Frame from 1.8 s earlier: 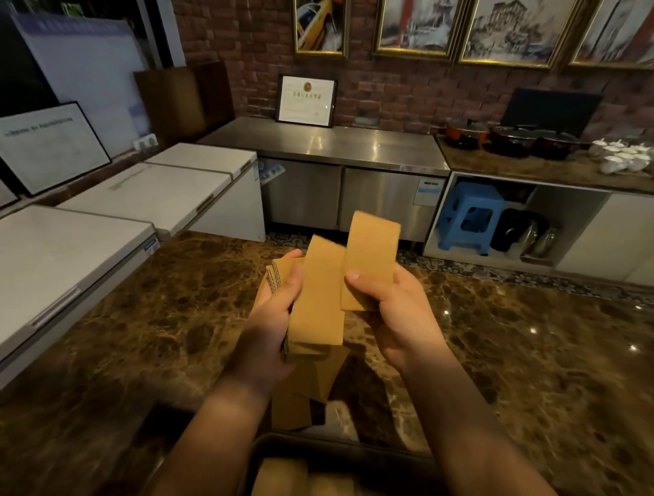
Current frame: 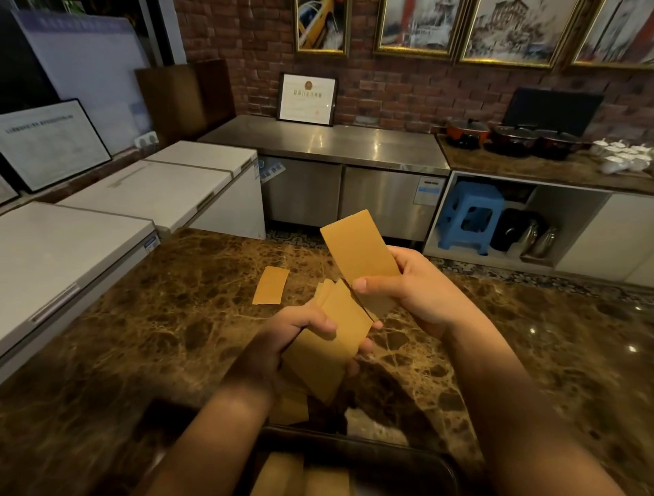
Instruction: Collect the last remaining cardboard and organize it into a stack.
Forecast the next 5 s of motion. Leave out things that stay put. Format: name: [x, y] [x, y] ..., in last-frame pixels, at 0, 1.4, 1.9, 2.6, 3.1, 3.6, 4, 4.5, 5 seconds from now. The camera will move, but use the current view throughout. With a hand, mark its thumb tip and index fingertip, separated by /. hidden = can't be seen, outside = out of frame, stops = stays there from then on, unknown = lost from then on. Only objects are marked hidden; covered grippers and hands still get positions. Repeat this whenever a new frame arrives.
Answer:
stack of cardboard sleeves: [327, 340] [309, 298] [298, 311] [283, 328] [220, 335] [219, 333] [230, 336] [217, 332] [214, 328]
brown cardboard sleeve: [361, 258] [326, 285] [323, 271] hidden hidden hidden hidden hidden hidden
brown cardboard sleeve: [314, 365] [314, 365] [314, 365] [314, 365] [308, 365] [293, 338] [275, 352] [273, 277] [257, 266]
brown cardboard sleeve: [271, 285] [271, 285] [271, 285] [271, 285] [271, 285] [271, 285] [271, 285] [271, 285] [252, 276]
left hand: [340, 333]/[368, 310] [307, 277]/[307, 257] unknown
right hand: [351, 281]/[348, 262] [354, 289]/[347, 285] [353, 294]/[359, 287] [291, 286]/[283, 267] [281, 357]/[338, 359] [271, 358]/[323, 340] [273, 394]/[302, 344] [257, 295]/[298, 285] [251, 293]/[285, 275]

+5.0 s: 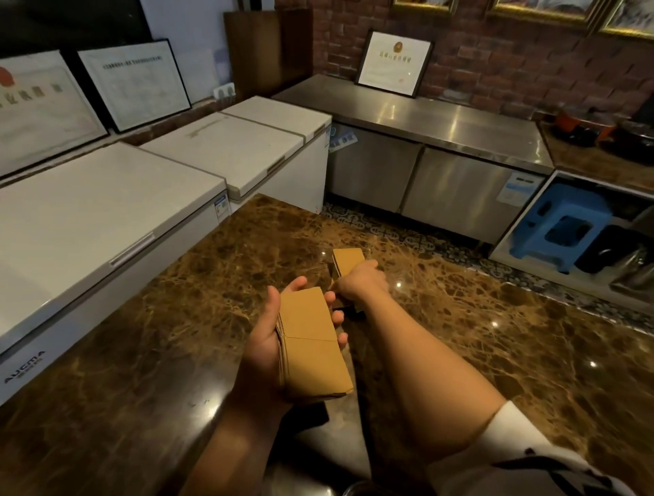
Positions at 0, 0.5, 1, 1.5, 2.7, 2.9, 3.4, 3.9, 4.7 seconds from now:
stack of cardboard sleeves: [312, 343] [352, 347] [439, 375] [444, 385] [455, 385] [457, 421] [459, 437] [470, 408] [469, 378]
brown cardboard sleeve: [349, 262] [427, 291] outside outside outside outside outside outside outside
brown cardboard sleeve: [336, 268] [402, 296] [615, 364] [591, 379] [610, 392] [633, 479] [526, 428] [511, 401] hidden
left hand: [277, 285]/[313, 278] [336, 291]/[355, 282] [436, 299]/[452, 282] [457, 318]/[459, 294] [440, 301]/[464, 305] [398, 276]/[479, 306] [470, 303]/[509, 343] [459, 319]/[478, 300] [468, 347]/[473, 306]
right hand: [330, 286]/[367, 271] [389, 297]/[388, 293] [577, 389]/[551, 300] [573, 319]/[511, 331] [606, 412]/[544, 344] [653, 411]/[574, 372] [553, 388]/[498, 353] [589, 375]/[552, 319] [575, 333]/[539, 329]

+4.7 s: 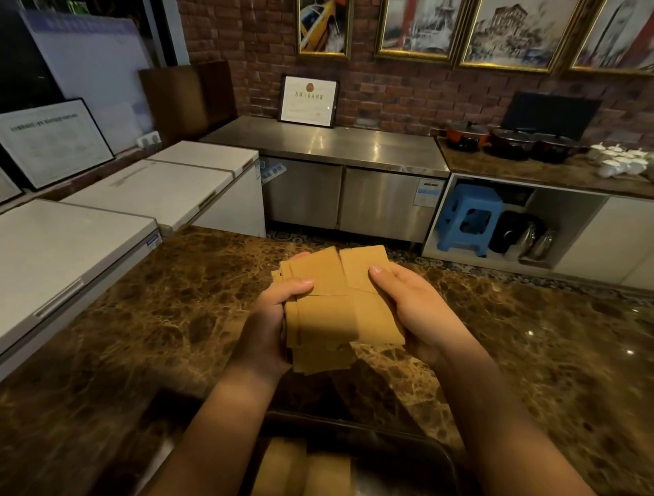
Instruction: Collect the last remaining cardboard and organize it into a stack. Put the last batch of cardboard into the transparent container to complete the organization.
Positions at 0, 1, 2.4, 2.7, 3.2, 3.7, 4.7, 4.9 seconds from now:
stack of cardboard sleeves: [320, 309] [359, 281] [391, 331] [399, 322] [393, 329] [392, 332] [485, 296] [489, 326]
left hand: [311, 286]/[319, 262] [367, 258]/[357, 224] [376, 306]/[384, 289] [369, 285]/[375, 271] [366, 295]/[364, 279] [373, 304]/[377, 301] [479, 311]/[477, 246] [473, 342]/[483, 273]
right hand: [371, 262]/[353, 265] [390, 258]/[363, 278] [419, 315]/[416, 304] [442, 305]/[432, 296] [431, 309]/[414, 300] [386, 347]/[400, 324] [457, 367]/[425, 291] [465, 396]/[428, 308]

